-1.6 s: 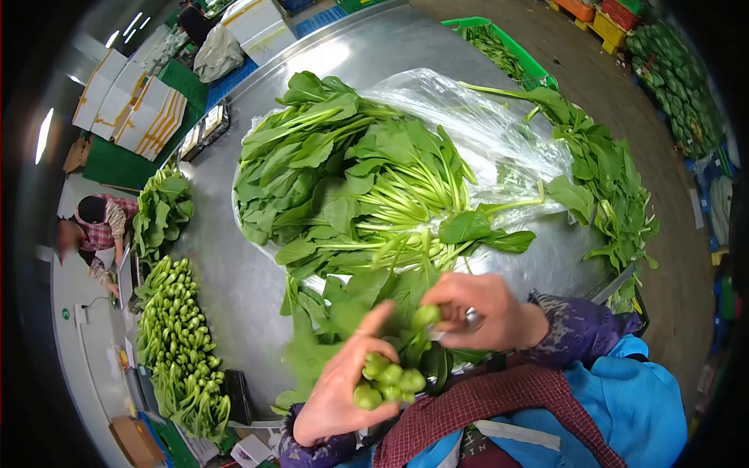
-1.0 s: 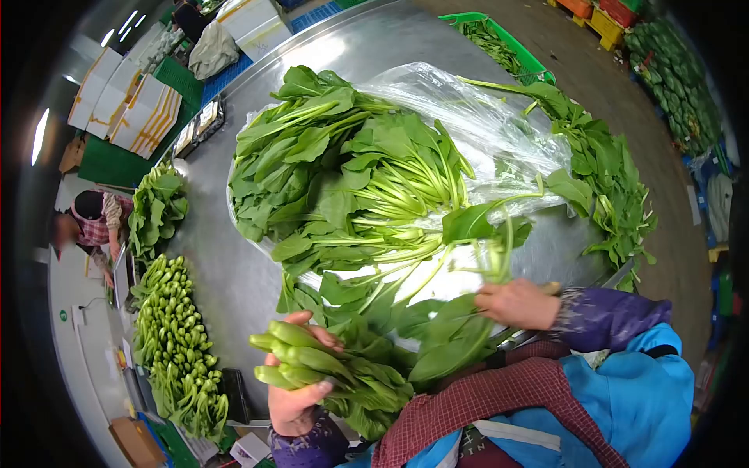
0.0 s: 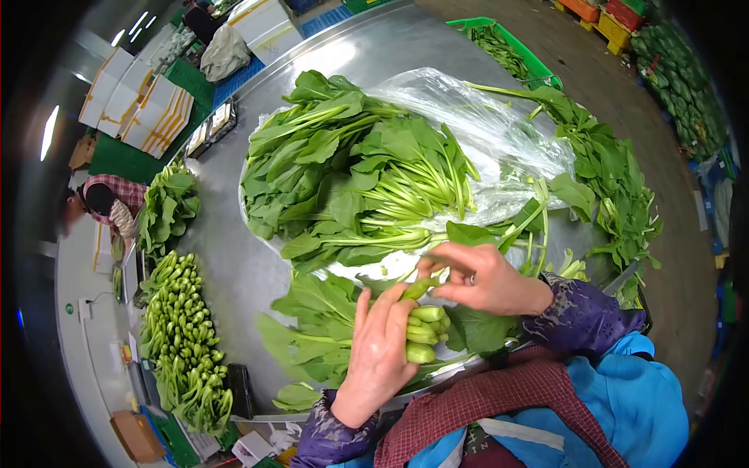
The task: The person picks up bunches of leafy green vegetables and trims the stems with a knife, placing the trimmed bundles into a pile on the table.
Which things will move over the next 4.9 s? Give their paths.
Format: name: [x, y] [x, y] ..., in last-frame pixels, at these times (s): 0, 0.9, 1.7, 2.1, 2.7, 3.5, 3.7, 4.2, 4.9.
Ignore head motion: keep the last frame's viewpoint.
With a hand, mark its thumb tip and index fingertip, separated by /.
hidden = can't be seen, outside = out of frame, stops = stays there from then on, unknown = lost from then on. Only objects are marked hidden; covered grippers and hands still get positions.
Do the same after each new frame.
curved knife with wooden handle: hidden [505, 264] [390, 342] [407, 302] [397, 300] [369, 324] [354, 320] [246, 281] [332, 296]
bunch of leafy greens: [357, 330] [400, 344] [300, 373] [160, 251] [197, 232] stops
bunch of leafy greens: hidden hidden hidden hidden hidden [192, 248] [200, 271] [233, 322] [334, 347]
left hand: [412, 343]/[415, 303] [438, 385]/[436, 324] [324, 399]/[313, 344] [183, 233]/[181, 219] [236, 240]/[213, 212] [217, 239]/[217, 235] [219, 249]/[211, 246] [204, 278]/[212, 270] [266, 314]/[269, 295]
right hand: [439, 293]/[426, 266] [472, 303]/[448, 291] [391, 351]/[388, 339] [402, 329]/[416, 320] [389, 323]/[399, 310] [364, 342]/[373, 330] [347, 338]/[351, 328] [239, 303]/[244, 294] [315, 322]/[314, 313]

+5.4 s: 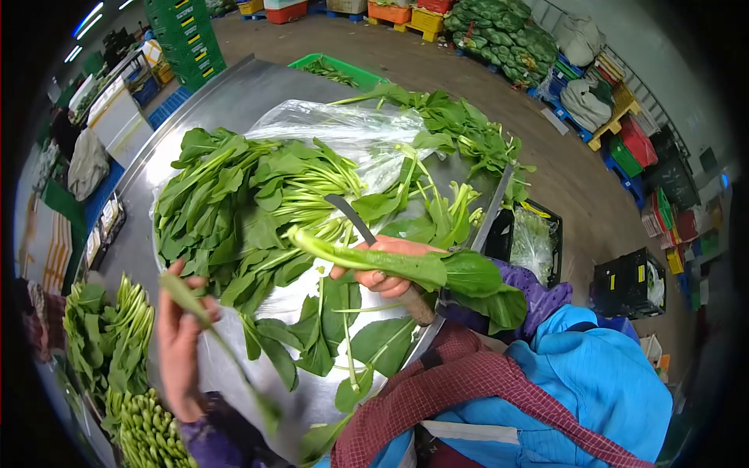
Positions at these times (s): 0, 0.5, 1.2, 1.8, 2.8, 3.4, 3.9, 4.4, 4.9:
curved knife with wooden handle: [370, 239] [337, 264] [360, 263] hidden hidden [337, 255] [337, 229] [336, 206] [335, 262]
bunch of leafy greens: [404, 268] [352, 309] [313, 324] [214, 355] [324, 325] [298, 329] [228, 319] [232, 318] [279, 328]
left hand: [192, 305]/[182, 265] [270, 300]/[280, 288] [280, 321]/[269, 307] [224, 341]/[215, 334] [338, 318]/[320, 303] [303, 314]/[290, 300] [148, 341]/[151, 317] [151, 355]/[155, 333] [315, 343]/[313, 320]
right hand: [368, 269]/[330, 281] [331, 291]/[317, 299] [363, 304]/[370, 296] [339, 229]/[335, 217] [372, 272]/[353, 262] [325, 282]/[327, 273] [324, 214]/[329, 196] [311, 229]/[322, 219] [332, 312]/[322, 279]

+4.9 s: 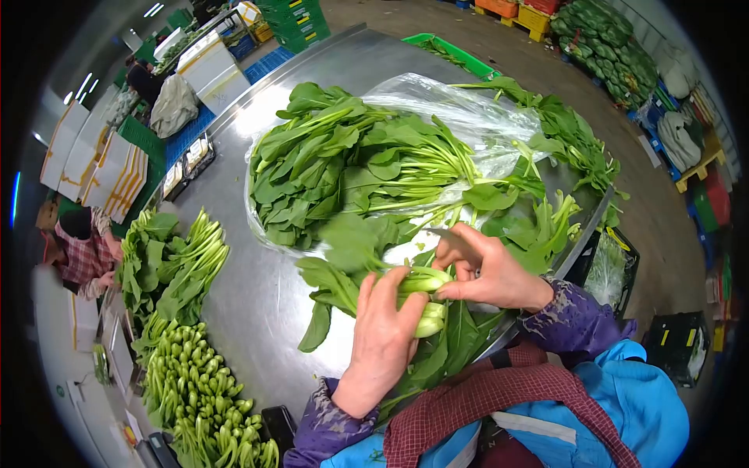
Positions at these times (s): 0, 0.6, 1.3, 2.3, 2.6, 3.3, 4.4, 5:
curved knife with wooden handle: [456, 242] [451, 243] [445, 244] [479, 191] [480, 230] [454, 241] [505, 189] hidden
bunch of leafy greens: [380, 295] [416, 310] [428, 306] [350, 284] [376, 283] [421, 301] [375, 325] [436, 315]
left hand: [411, 318]/[420, 295] [438, 316]/[437, 295] [427, 309]/[437, 284] [384, 294]/[382, 269] [429, 295]/[434, 275] [436, 306]/[435, 279] [387, 351]/[368, 314] [457, 311]/[451, 284]
right hand: [440, 291]/[439, 256] [442, 274]/[436, 261] [434, 272]/[420, 254] [456, 204]/[451, 207] [458, 251]/[455, 264] [444, 257]/[435, 242] [483, 185]/[465, 193] [452, 275]/[454, 258]

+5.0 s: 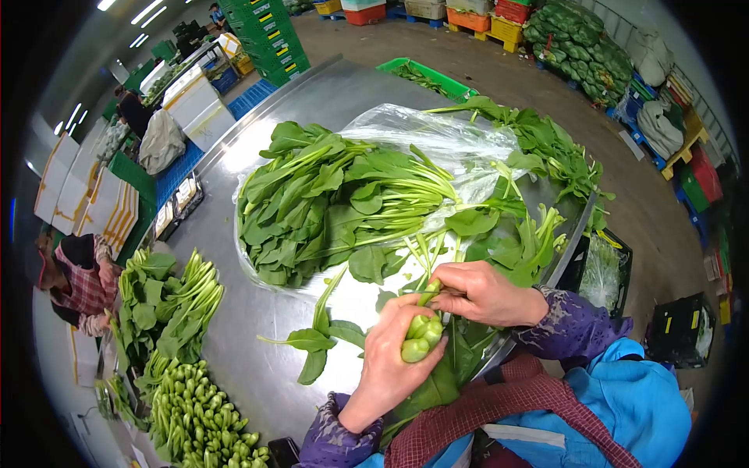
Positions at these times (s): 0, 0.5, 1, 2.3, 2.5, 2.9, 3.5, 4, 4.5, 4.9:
curved knife with wooden handle: hidden hidden hidden [460, 261] [436, 292] [464, 254] hidden hidden [477, 184] [461, 237]
bunch of leafy greens: [421, 345] [417, 340] [372, 328] [368, 333] [409, 339] [411, 352] [413, 348] [387, 346] [389, 337] [373, 325]
left hand: [442, 339]/[432, 316] [439, 340]/[426, 317] [386, 326]/[356, 284] [422, 333]/[420, 318] [430, 335]/[418, 315] [434, 347]/[421, 328] [429, 351]/[420, 332] [402, 352]/[398, 311] [399, 335]/[388, 312] [426, 335]/[422, 306]
right hand: [435, 306]/[435, 290] [443, 283]/[425, 266] [441, 233]/[440, 217] [445, 295]/[433, 276] [448, 290]/[431, 272] [461, 269]/[451, 250] [431, 319]/[438, 304] [442, 191]/[446, 183] [452, 193]/[450, 194] [441, 275]/[430, 266]

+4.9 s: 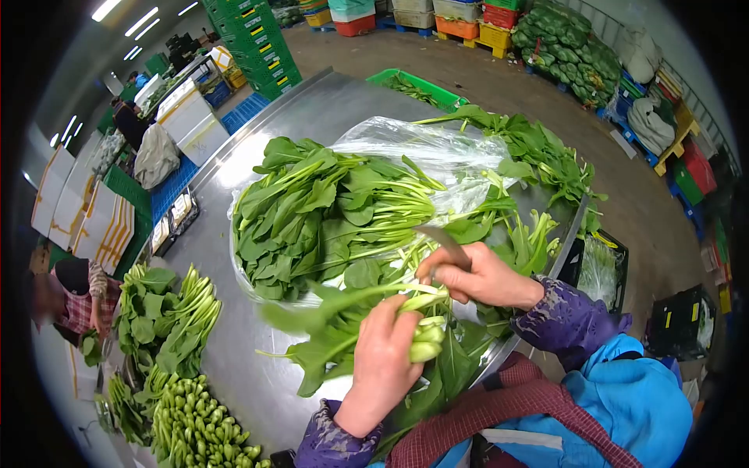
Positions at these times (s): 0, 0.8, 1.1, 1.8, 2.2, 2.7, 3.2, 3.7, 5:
curved knife with wooden handle: [452, 248] [446, 282] [444, 208] [450, 174] [456, 225] [436, 300] hidden hidden [467, 272]
bunch of leafy greens: [369, 337] [412, 348] [368, 357] [396, 354] [354, 344] [415, 349] [407, 348] [377, 349] [378, 340]
left hand: [421, 345]/[416, 318] [431, 350]/[420, 325] [366, 373]/[351, 341] [408, 374]/[409, 312] [408, 353]/[409, 319] [433, 348]/[421, 323] [424, 348]/[408, 317] [392, 352]/[378, 320] [430, 346]/[440, 313]
right hand: [433, 286]/[423, 278] [426, 308]/[415, 284] [440, 225]/[441, 222] [433, 180]/[434, 184] [432, 249]/[445, 253] [433, 302]/[433, 292] [440, 253]/[437, 253] [430, 180]/[430, 179] [450, 307]/[437, 293]

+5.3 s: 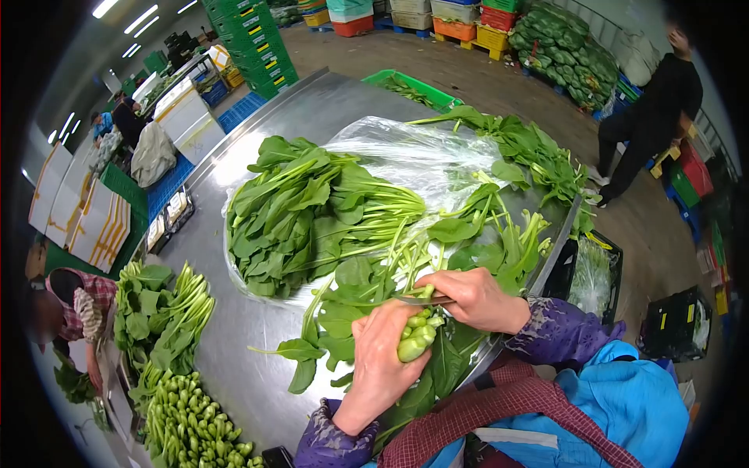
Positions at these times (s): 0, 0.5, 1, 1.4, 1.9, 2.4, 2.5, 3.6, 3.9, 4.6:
curved knife with wooden handle: [428, 301] [427, 193] [411, 183] [461, 179] [453, 240] [435, 286] [422, 294] [489, 206] [500, 190] [444, 187]
bunch of leafy greens: [412, 342] [382, 359] [368, 347] [374, 353] [341, 331] [403, 336] [406, 339] [312, 356] [251, 353] [192, 335]
left hand: [425, 345]/[418, 312] [393, 386]/[368, 305] [377, 370]/[368, 317] [382, 366]/[366, 318] [409, 331]/[411, 305] [419, 348]/[399, 309] [425, 350]/[405, 309] [235, 354]/[230, 310] [186, 366]/[177, 338] [238, 333]/[204, 307]
right hand: [435, 302]/[424, 285] [430, 206]/[428, 204] [409, 201]/[418, 199] [440, 174]/[437, 183] [436, 243]/[434, 263] [430, 289]/[419, 277] [436, 286]/[414, 269] [480, 237]/[476, 226] [518, 221]/[520, 215] [449, 206]/[447, 202]

